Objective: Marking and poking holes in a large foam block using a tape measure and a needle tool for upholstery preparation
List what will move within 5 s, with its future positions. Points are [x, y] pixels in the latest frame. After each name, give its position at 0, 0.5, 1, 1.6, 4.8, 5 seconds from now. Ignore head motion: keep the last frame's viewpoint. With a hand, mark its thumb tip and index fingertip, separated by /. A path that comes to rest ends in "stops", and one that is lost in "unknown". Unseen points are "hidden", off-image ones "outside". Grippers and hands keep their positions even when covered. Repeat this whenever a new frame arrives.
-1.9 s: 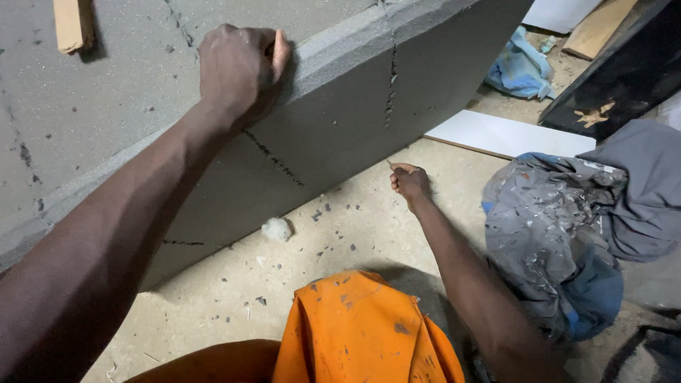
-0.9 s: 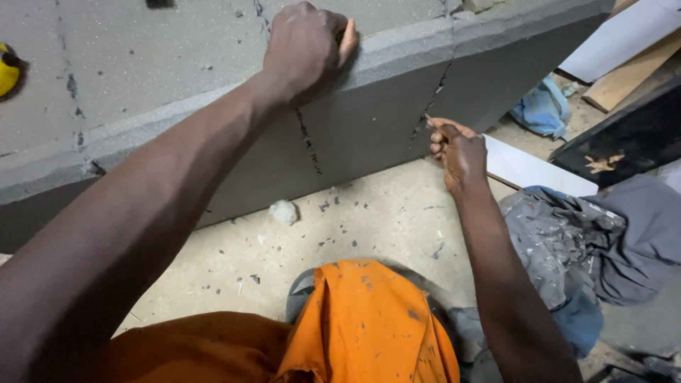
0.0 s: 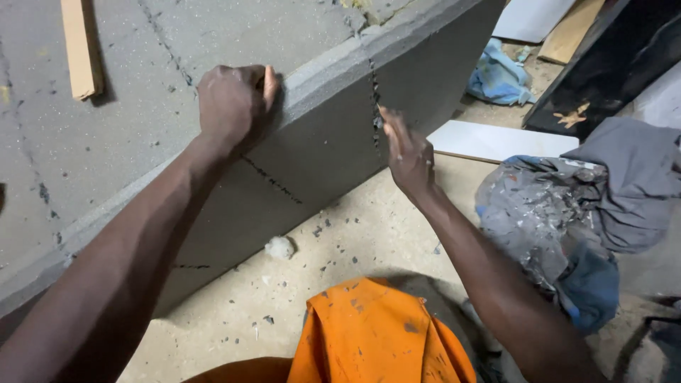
thin needle tool: [380, 107] [393, 175] [386, 155] [377, 88] [284, 156] [263, 138]
left hand: [273, 65]/[267, 96] [275, 57]/[266, 87] [274, 58]/[267, 92] [276, 57]/[271, 92] [97, 180]/[94, 196] [75, 169]/[73, 202]
right hand: [385, 129]/[385, 107] [395, 177]/[392, 175] [393, 158]/[384, 157] [397, 89]/[385, 90] [295, 171]/[289, 169] [277, 152]/[269, 151]

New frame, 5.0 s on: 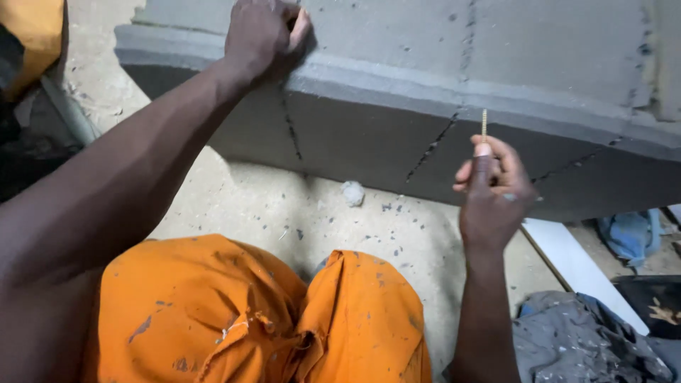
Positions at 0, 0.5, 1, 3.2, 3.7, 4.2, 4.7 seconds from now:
thin needle tool: [484, 126] [402, 212] [404, 183] [314, 181] [318, 176] [311, 167] [302, 119]
left hand: [304, 12]/[280, 35] [307, 7]/[284, 28] [317, 15]/[295, 26] unknown
right hand: [484, 145]/[475, 138] [403, 216]/[398, 222] [418, 185]/[410, 181] [314, 186]/[308, 184] [319, 182]/[311, 183] [316, 174]/[307, 170] [305, 140]/[296, 134]

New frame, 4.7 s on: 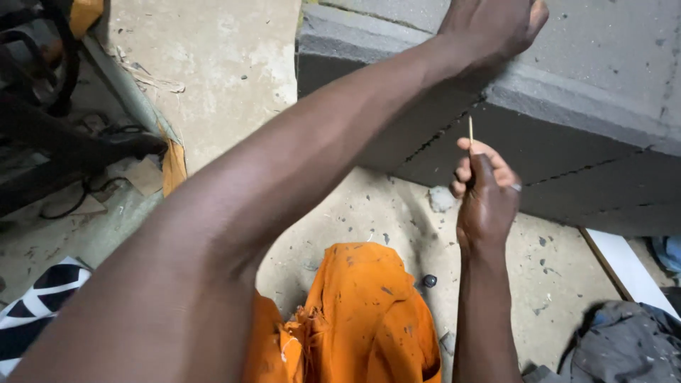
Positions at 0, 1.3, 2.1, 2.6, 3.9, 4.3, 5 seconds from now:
thin needle tool: [470, 130] outside [539, 60] [540, 66] [562, 12] [562, 11] outside
left hand: [539, 6]/[518, 17] [517, 24]/[493, 37] [522, 28]/[488, 59] [513, 44]/[487, 66] outside outside outside
right hand: [470, 152]/[457, 144] outside/[675, 11] [559, 61]/[552, 80] [554, 73]/[544, 80] [579, 4]/[572, 40] [578, 5]/[571, 39] outside

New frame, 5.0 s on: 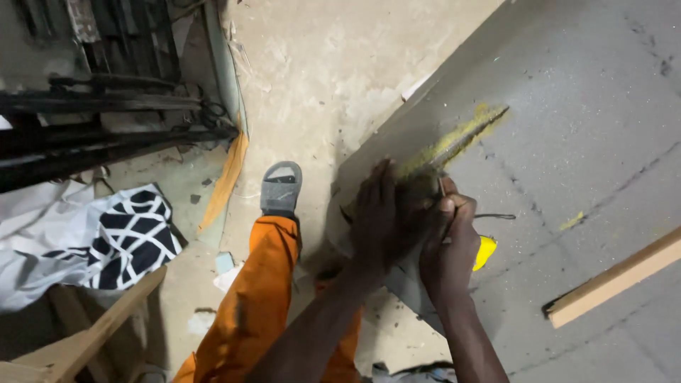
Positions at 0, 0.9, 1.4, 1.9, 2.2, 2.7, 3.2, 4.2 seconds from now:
thin needle tool: [442, 187] [421, 180] [472, 107] [414, 114] [412, 116] [411, 116] [410, 114] [412, 123]
left hand: [411, 195]/[393, 161] [415, 188]/[414, 181] [427, 188]/[410, 170] [433, 180]/[410, 157] [431, 169]/[426, 169] [428, 168]/[424, 175] [401, 195]/[370, 185] [399, 193]/[381, 199]
right hand: [450, 200]/[444, 204] [427, 188]/[424, 193] [478, 121]/[475, 121] [424, 127]/[428, 133] [423, 124]/[429, 129] [419, 120]/[426, 127] [418, 121]/[425, 130] [417, 126]/[421, 130]

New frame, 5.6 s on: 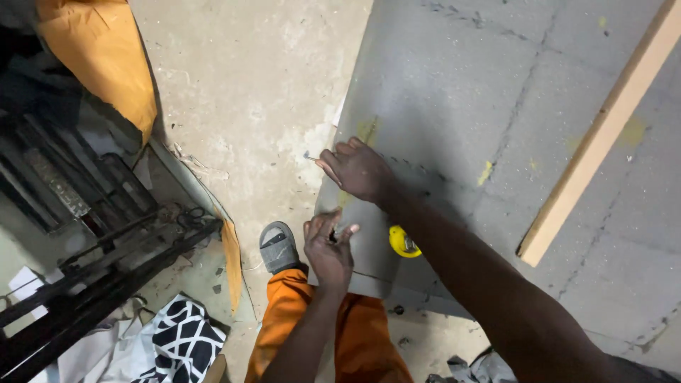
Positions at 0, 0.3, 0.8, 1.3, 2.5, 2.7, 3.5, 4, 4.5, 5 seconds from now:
thin needle tool: [312, 159] [393, 204] [544, 289] [492, 302] outside outside [538, 27] [523, 33] [515, 33] outside
yellow tape measure: [404, 242] [404, 242] [418, 246] [419, 241] [249, 163] [230, 58] outside outside outside outside
left hand: [360, 225]/[344, 210] [354, 230]/[333, 209] [435, 256]/[412, 222] [439, 259]/[415, 227] [258, 156]/[260, 161] [253, 64]/[251, 65] outside outside outside outside
right hand: [318, 165]/[329, 162] [340, 176]/[331, 165] [551, 311]/[525, 298] [514, 322]/[484, 312] [526, 11]/[517, 35] outside [521, 22]/[520, 37] [507, 28]/[512, 38] [518, 3]/[471, 22] outside/[517, 6]

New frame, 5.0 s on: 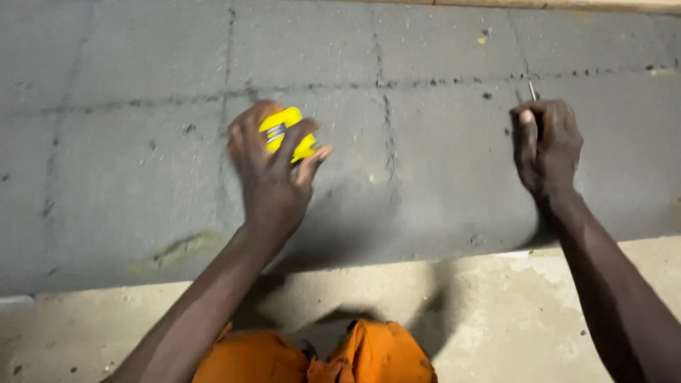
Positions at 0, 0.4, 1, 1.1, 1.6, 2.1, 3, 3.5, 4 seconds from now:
thin needle tool: [532, 91] [563, 95] [392, 215] [390, 210] [394, 257] [395, 245] [393, 314] hidden hidden
yellow tape measure: [287, 135] [319, 141] [315, 146] [315, 147] [317, 146] [317, 146] [317, 147] [316, 146] [313, 143]
left hand: [325, 149]/[312, 128] [344, 158]/[332, 142] [340, 157]/[328, 142] [340, 157]/[328, 142] [342, 157]/[332, 142] [342, 156]/[332, 143] [343, 157]/[332, 142] [338, 153]/[330, 141] [340, 151]/[328, 139]
right hand: [528, 115]/[524, 113] [544, 136]/[534, 119] [400, 224]/[401, 217] [399, 217]/[399, 213] [400, 273]/[400, 263] [398, 265]/[398, 258] [392, 322]/[388, 307] unknown

